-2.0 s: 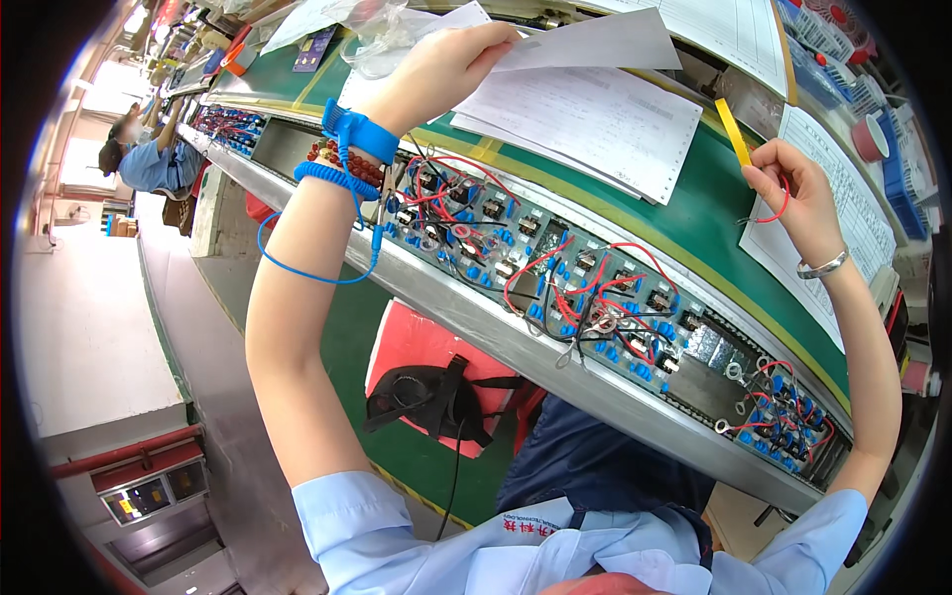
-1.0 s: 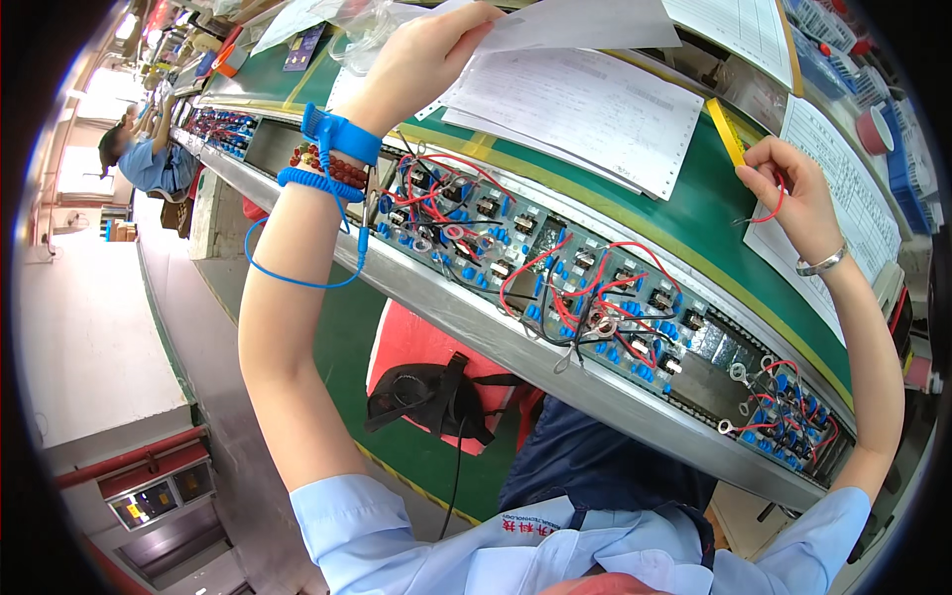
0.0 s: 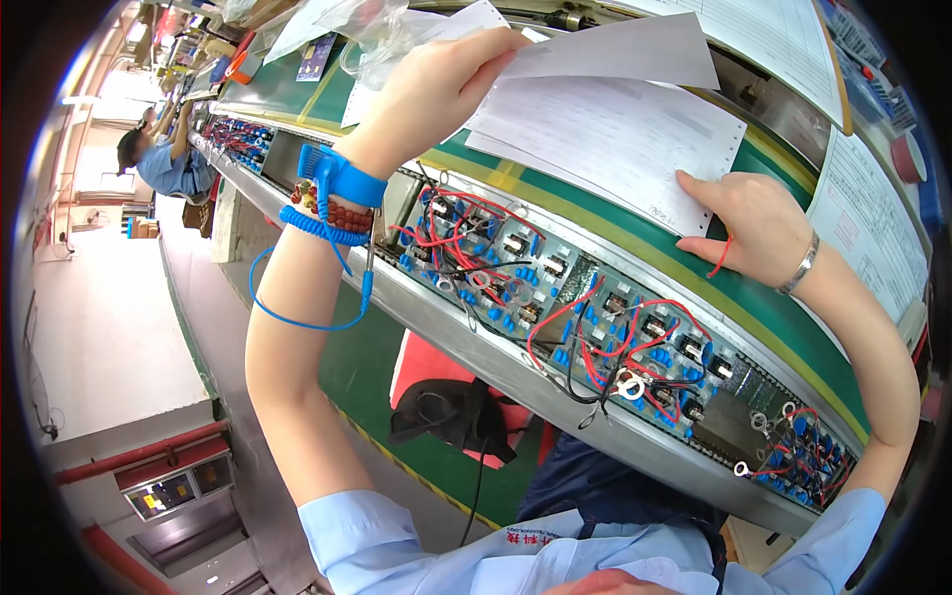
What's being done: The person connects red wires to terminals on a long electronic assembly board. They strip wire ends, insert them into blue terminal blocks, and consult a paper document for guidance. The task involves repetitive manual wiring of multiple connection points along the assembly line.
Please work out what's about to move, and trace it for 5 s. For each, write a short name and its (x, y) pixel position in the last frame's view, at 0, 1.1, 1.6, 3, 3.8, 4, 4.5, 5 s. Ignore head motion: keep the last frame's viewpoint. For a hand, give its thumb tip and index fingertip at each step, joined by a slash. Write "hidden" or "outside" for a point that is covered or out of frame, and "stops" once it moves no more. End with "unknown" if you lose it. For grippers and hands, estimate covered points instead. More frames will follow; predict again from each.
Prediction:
yellow tape roll: hidden hidden (760, 216) (760, 216) (760, 216) (760, 216) (760, 216) (753, 183)
loose red wire with ring terminal: (724, 253) (723, 255) (750, 200) (703, 252) (702, 249) (716, 253) (821, 284) (772, 222)
white paper sheet: (613, 54) (609, 38) (617, 60) (625, 42) (623, 48) (633, 87) (649, 159) (649, 159)
white printed sheet with perforated edge: (613, 140) (613, 131) (610, 120) (635, 54) (641, 68) (633, 106) hidden hidden
left hand: (504, 60)/(521, 44) (489, 46)/(504, 31) (520, 83)/(530, 63) (509, 52)/(512, 43) (515, 63)/(516, 47) (526, 79)/(535, 65) (692, 490)/(762, 500) unknown
right hand: (691, 246)/(693, 182) (714, 226)/(692, 181) (724, 159)/(715, 144) (676, 236)/(671, 196) (676, 233)/(671, 196) (687, 230)/(683, 193) (805, 268)/(803, 236) (753, 199)/(756, 185)

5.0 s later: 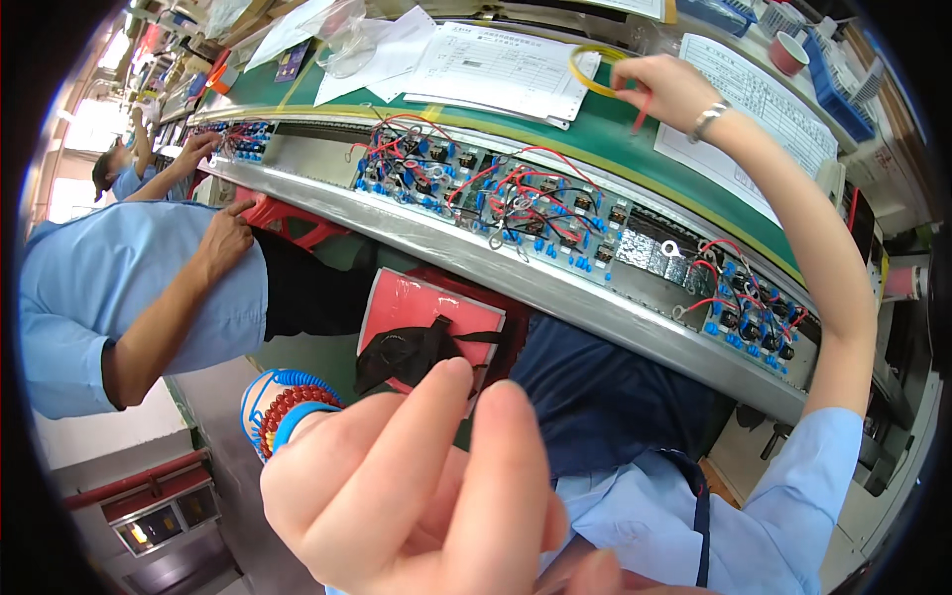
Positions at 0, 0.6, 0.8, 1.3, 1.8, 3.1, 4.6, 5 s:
yellow tape roll: (602, 70) (556, 73) stops
loose red wire with ring terminal: (643, 107) (739, 58) (797, 94) (816, 14) hidden hidden hidden (862, 233)
left hand: (545, 488)/outside (683, 145)/(678, 124) (741, 163)/(735, 148) outside/(782, 2) unknown
right hand: (621, 93)/(622, 84) (709, 55)/(719, 110) (784, 71)/(775, 112) unknown

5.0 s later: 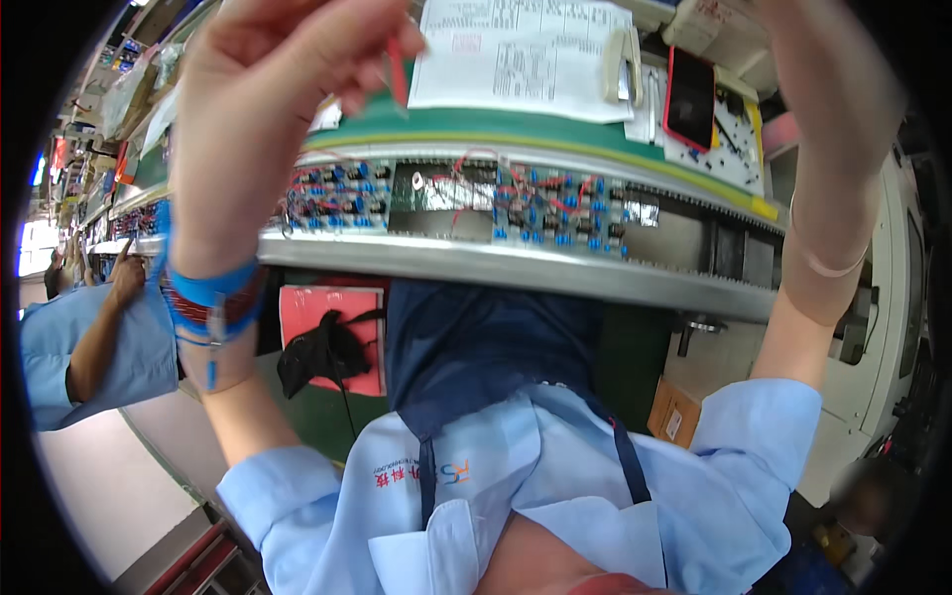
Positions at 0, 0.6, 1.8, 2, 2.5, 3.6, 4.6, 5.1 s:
loose red wire with ring terminal: (396, 62) (559, 336) (709, 234) (709, 177) (689, 155) stops
left hand: outside (538, 342)/(551, 337) (457, 429)/(444, 412) (474, 427)/(460, 401) (535, 357)/(475, 356) (483, 373)/(461, 370) (519, 239)/(527, 247) (449, 221)/(457, 226)
right hand: outside (597, 336)/(586, 312) (709, 240)/(690, 227) (716, 187)/(692, 179) (693, 160)/(671, 158) (688, 156)/(671, 156) (690, 159)/(670, 154) (686, 166)/(669, 165)

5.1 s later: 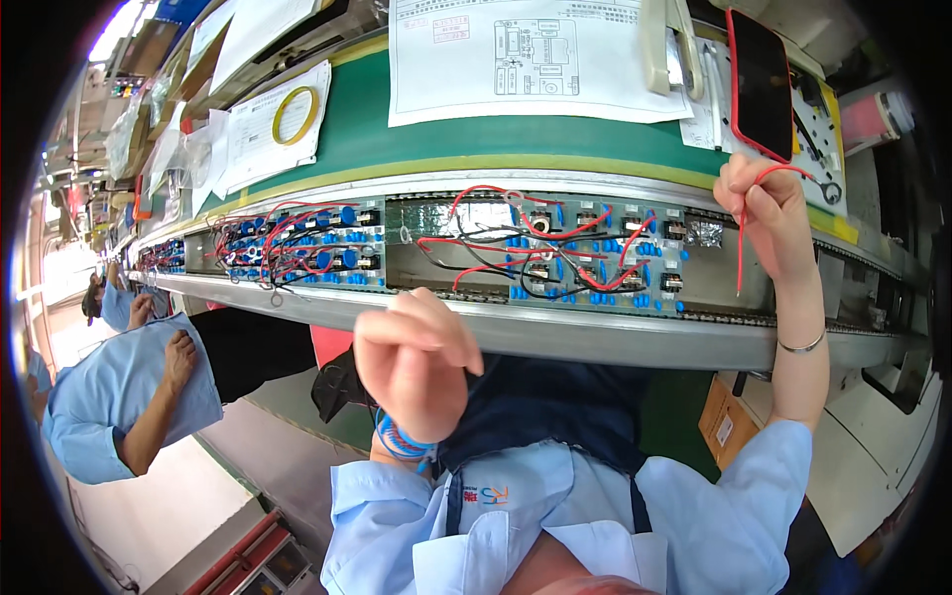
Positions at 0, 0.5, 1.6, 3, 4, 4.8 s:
loose red wire with ring terminal: (754, 181) (770, 214) (819, 205) (814, 205) (801, 199) (794, 194)
left hand: (413, 345)/(429, 344) (538, 332)/(551, 327) (529, 338)/(537, 331) (611, 349)/(637, 335) (574, 319)/(594, 295) (483, 304)/(476, 290)
right hand: (754, 197)/(730, 193) (794, 216)/(786, 216) (810, 231)/(805, 212) (813, 227)/(801, 211) (796, 221)/(790, 208) (787, 203)/(788, 199)

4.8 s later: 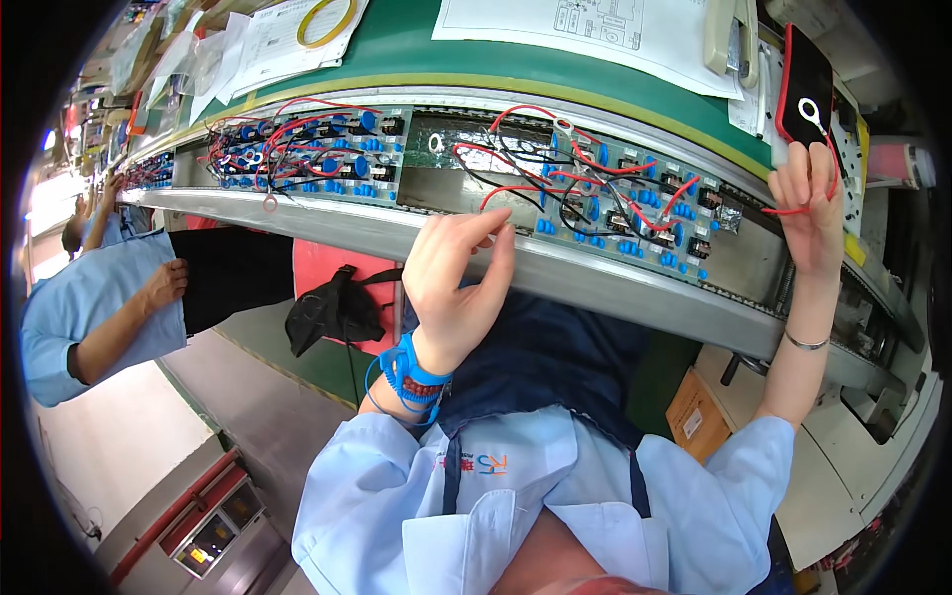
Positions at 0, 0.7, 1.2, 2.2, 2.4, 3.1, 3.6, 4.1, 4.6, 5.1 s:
loose red wire with ring terminal: (827, 190) (823, 160) (817, 162) stops
black board wire with ring terminal: (570, 220) (570, 220) (545, 187) (628, 215) (636, 213) stops
red board wire with ring terminal: (507, 189) (507, 189) (507, 189) (507, 189) (507, 189) (539, 205) (564, 216) (574, 199) (620, 177) (609, 167)
left hand: (503, 234)/(502, 215) (526, 200)/(512, 197) (544, 211)/(537, 207) (605, 229)/(607, 210) (577, 239)/(573, 227) (516, 227)/(512, 212) (550, 234)/(563, 218) (563, 214)/(565, 201) (610, 189)/(608, 174) (579, 211)/(596, 161)
right hand: (823, 195)/(819, 196) (838, 159)/(814, 159) (830, 155)/(810, 165) (827, 159)/(805, 166) stops

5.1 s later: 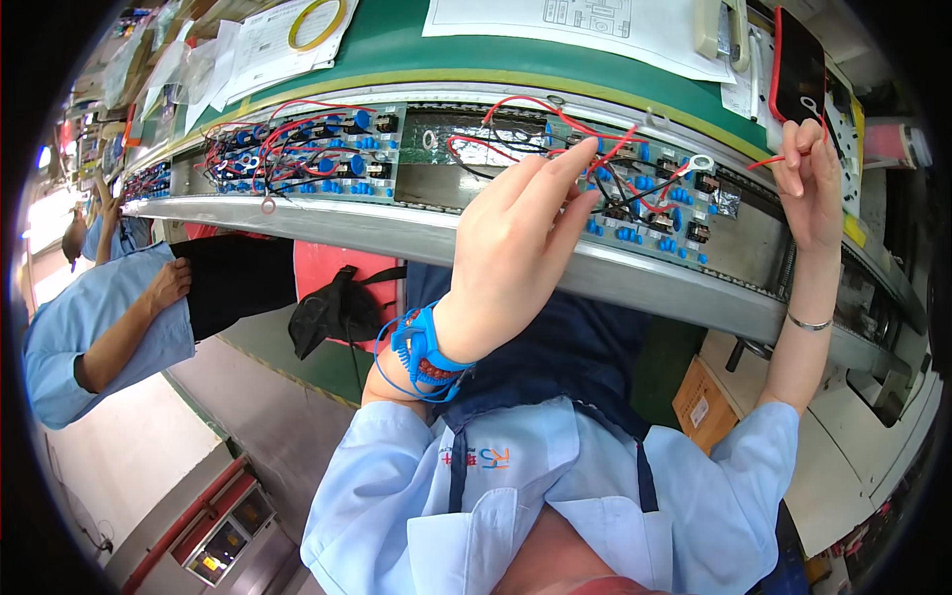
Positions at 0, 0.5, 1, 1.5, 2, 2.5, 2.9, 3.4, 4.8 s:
loose red wire with ring terminal: (811, 150) (809, 147) (832, 142) (654, 87) (609, 88) (632, 69) (691, 69) (707, 80) (787, 221)
red board wire with ring terminal: (607, 155) (535, 136) stops
red board wire with ring terminal: (524, 98) (524, 98) (524, 98) (537, 99) (535, 101) (550, 90) (583, 72) (588, 67) (608, 169)
left hand: (578, 198)/(592, 147) (451, 181)/(444, 174) (447, 170)/(440, 170) (509, 94)/(501, 85) (513, 102)/(506, 91) (526, 88)/(523, 78) (558, 64)/(567, 64) (555, 62)/(579, 61) (454, 203)/(468, 180)
right hand: (821, 141)/(799, 150) (821, 140)/(800, 148) (835, 129)/(809, 153) (645, 118)/(634, 112) (590, 120)/(610, 119) (622, 98)/(625, 94) (671, 94)/(670, 96) (683, 98)/(684, 98) (753, 222)/(745, 209)

